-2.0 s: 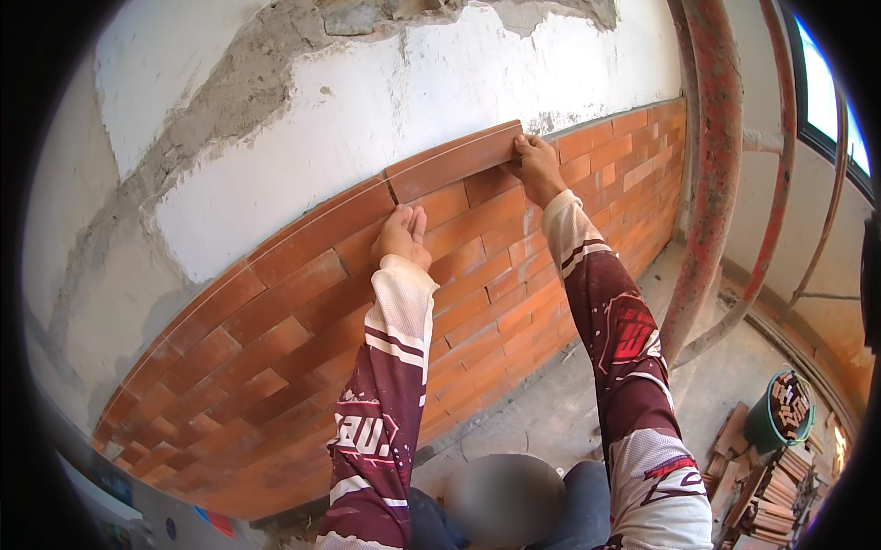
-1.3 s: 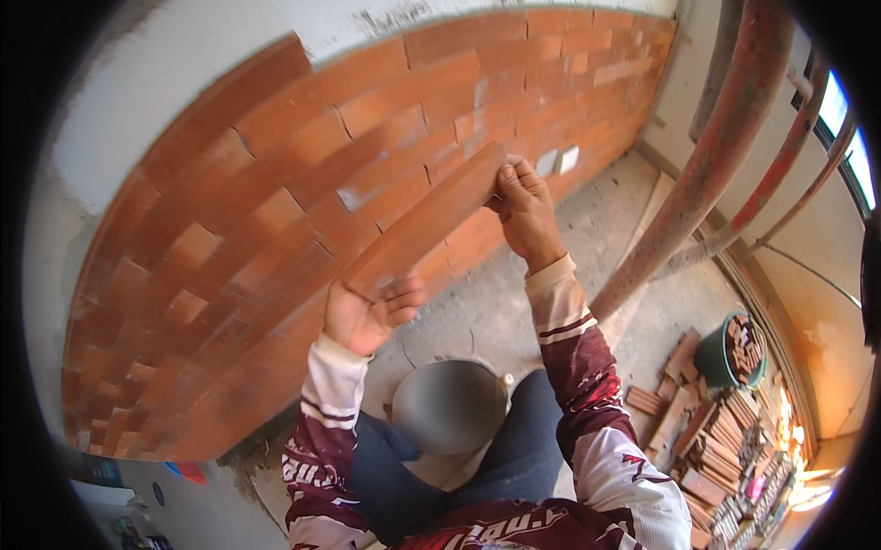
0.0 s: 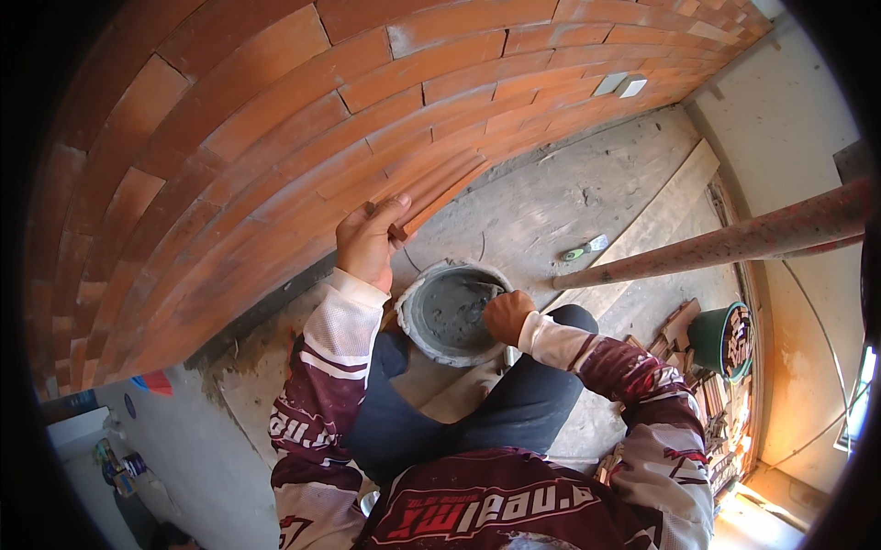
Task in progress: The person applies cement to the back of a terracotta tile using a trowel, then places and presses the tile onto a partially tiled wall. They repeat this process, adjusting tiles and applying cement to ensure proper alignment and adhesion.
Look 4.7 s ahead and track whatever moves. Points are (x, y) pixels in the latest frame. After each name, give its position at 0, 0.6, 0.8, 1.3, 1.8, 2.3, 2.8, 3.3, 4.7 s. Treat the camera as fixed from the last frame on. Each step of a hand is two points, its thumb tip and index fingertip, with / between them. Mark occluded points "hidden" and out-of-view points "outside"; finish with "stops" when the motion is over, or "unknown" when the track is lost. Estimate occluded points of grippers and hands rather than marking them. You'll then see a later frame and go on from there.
terracotta tile: (434, 188) (437, 186) (434, 189) (442, 191) (445, 188) (432, 186) (411, 228) (498, 186) (475, 206)
wooden-handled trowel: (483, 294) (484, 326) (476, 333) (474, 349) (473, 347) (498, 343) (520, 351) (510, 217) (511, 243)
left hand: (401, 197)/(398, 198) (406, 196)/(402, 196) (407, 194)/(403, 195) (414, 195)/(411, 197) (418, 194)/(415, 196) (398, 195)/(398, 193) (370, 237)/(375, 235) (441, 217)/(446, 202) (408, 246)/(418, 217)
right hand: (496, 320)/(501, 321) (501, 346)/(500, 344) (499, 352)/(497, 348) (497, 371)/(501, 367) (499, 358)/(499, 354) (526, 349)/(520, 347) (565, 380)/(553, 365) (519, 320)/(544, 291) (576, 304)/(551, 302)

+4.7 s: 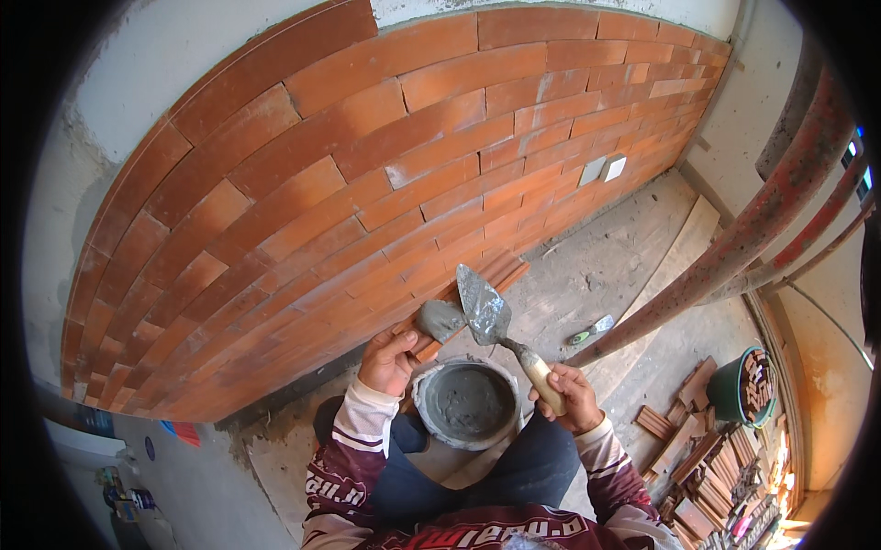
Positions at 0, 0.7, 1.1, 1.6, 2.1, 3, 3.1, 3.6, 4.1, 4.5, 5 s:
terracotta tile: (463, 302) (469, 300) (437, 293) (432, 304) (437, 299) (449, 318) (449, 319) (439, 317) (432, 314) (442, 317) (437, 319)
wooden-handled trowel: (497, 330) (491, 309) (513, 375) (486, 400) (478, 413) (475, 420) (476, 420) (487, 414) (499, 420) (481, 400) (473, 410)
right hand: (555, 375)/(536, 376) (496, 366)/(509, 344) (535, 425)/(538, 408) (499, 415)/(503, 419) (489, 424)/(494, 421) (492, 428)/(496, 428) (494, 428)/(497, 427) (528, 423)/(526, 427) (529, 434)/(525, 432) (497, 411)/(501, 416) (492, 422)/(494, 420)

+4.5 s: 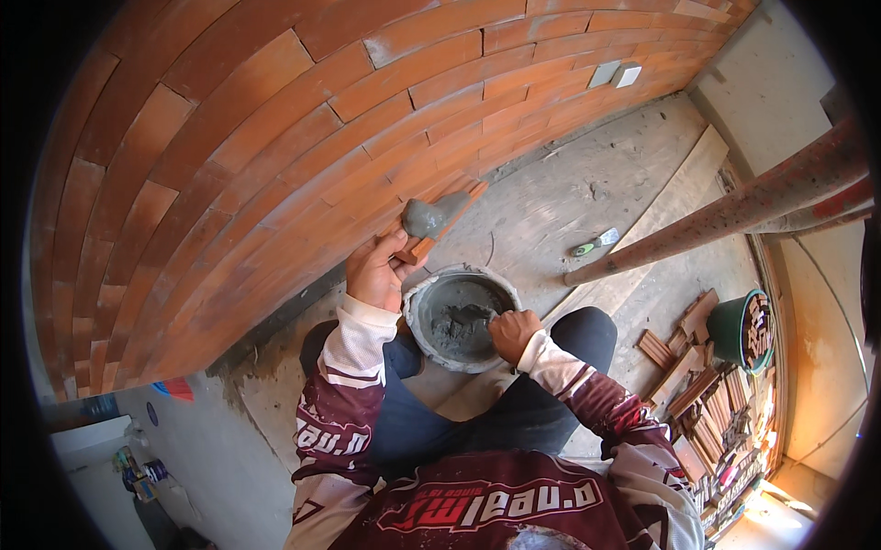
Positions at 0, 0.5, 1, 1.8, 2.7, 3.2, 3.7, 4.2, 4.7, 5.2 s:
terracotta tile: (438, 219) (432, 221) (437, 216) (429, 213) (432, 209) (454, 201) (455, 201) (452, 195) (459, 192) (465, 195)
wooden-handled trowel: (480, 316) (470, 326) (473, 335) (498, 316) (521, 305) (507, 215) (511, 244) (530, 252) (518, 219) (517, 212)
left hand: (398, 232)/(402, 226) (396, 238)/(401, 231) (401, 232)/(406, 224) (389, 233)/(394, 225) (388, 233)/(393, 224) (402, 233)/(408, 217) (402, 232)/(410, 221) (397, 232)/(409, 214) (404, 236)/(417, 220) (408, 239)/(420, 219)
right hand: (499, 329)/(503, 334) (492, 341)/(493, 338) (497, 353)/(495, 348) (550, 349)/(539, 335) (582, 360)/(571, 333) (524, 287)/(534, 258) (525, 299)/(531, 275) (531, 319)/(544, 286) (522, 294)/(535, 264) (578, 270)/(550, 271)

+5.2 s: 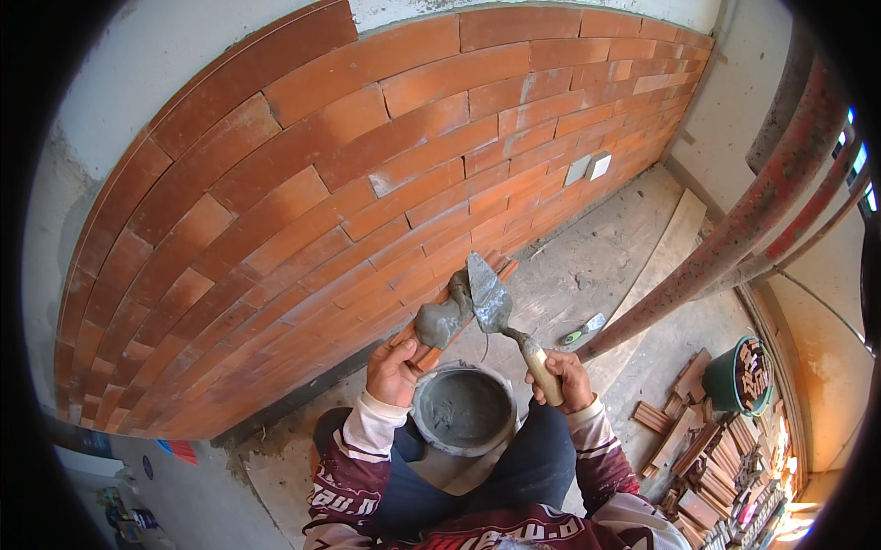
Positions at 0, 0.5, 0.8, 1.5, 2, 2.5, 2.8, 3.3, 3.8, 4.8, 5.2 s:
terracotta tile: (453, 305) (444, 301) (451, 303) (438, 294) (433, 298) (456, 271) (482, 183) (490, 53) (482, 52) (471, 42) (478, 32)
wooden-handled trowel: (497, 316) (515, 323) (471, 314) (466, 380) (512, 382) (492, 396) stops
left hand: (408, 342)/(417, 326) (404, 337)/(412, 323) (413, 336)/(420, 324) (402, 335)/(410, 320) (395, 341)/(403, 324) (404, 307)/(414, 292) (414, 220)/(432, 197) (407, 77)/(426, 68) (412, 71)/(420, 64) (385, 54)/(380, 55) (399, 55)/(380, 54)
right hand: (553, 359)/(531, 362) (536, 387)/(532, 372) (471, 364)/(485, 343) (477, 422)/(489, 400) (517, 411)/(524, 391) (491, 334)/(494, 317) (580, 174)/(556, 165) (576, 42)/(556, 43) (558, 41)/(547, 47) (535, 18)/(527, 35) (529, 12)/(548, 27)

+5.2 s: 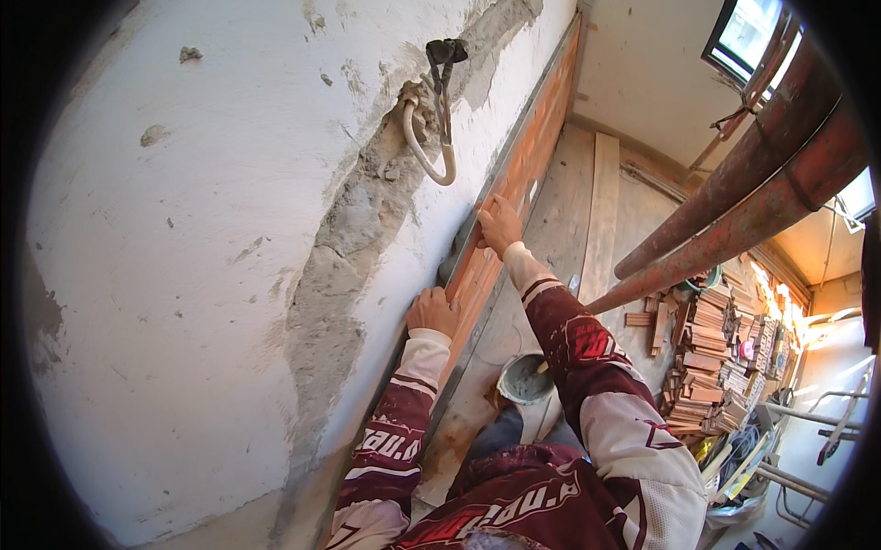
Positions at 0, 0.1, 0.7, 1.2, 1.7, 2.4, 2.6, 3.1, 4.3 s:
left hand: (452, 300)/(440, 300) (448, 300)/(435, 303) (438, 300)/(426, 302) (435, 304)/(424, 304) (434, 308)/(424, 301) (432, 307)/(422, 308) stops

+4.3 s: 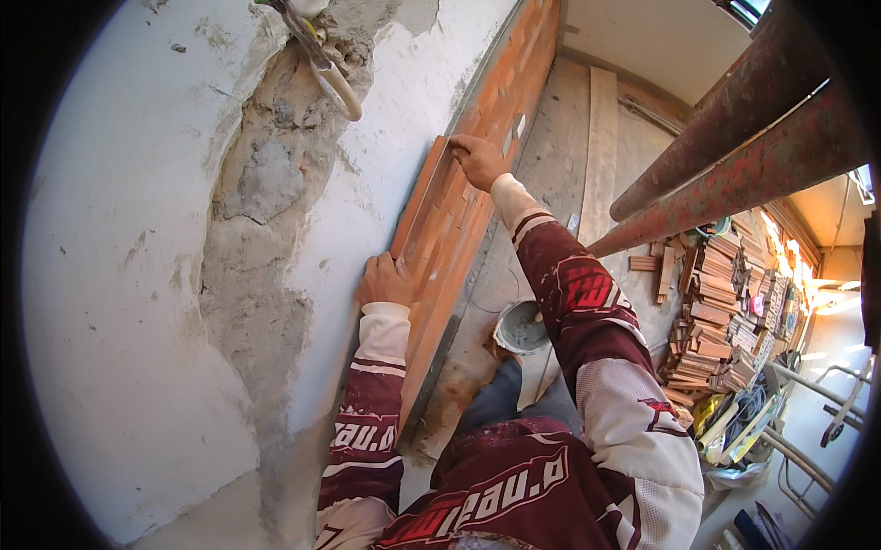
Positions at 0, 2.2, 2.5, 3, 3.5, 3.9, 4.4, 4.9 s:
right hand: (452, 151)/(448, 142) (447, 153)/(445, 142) (446, 154)/(445, 146) (443, 167)/(446, 139) (439, 183)/(448, 136) stops

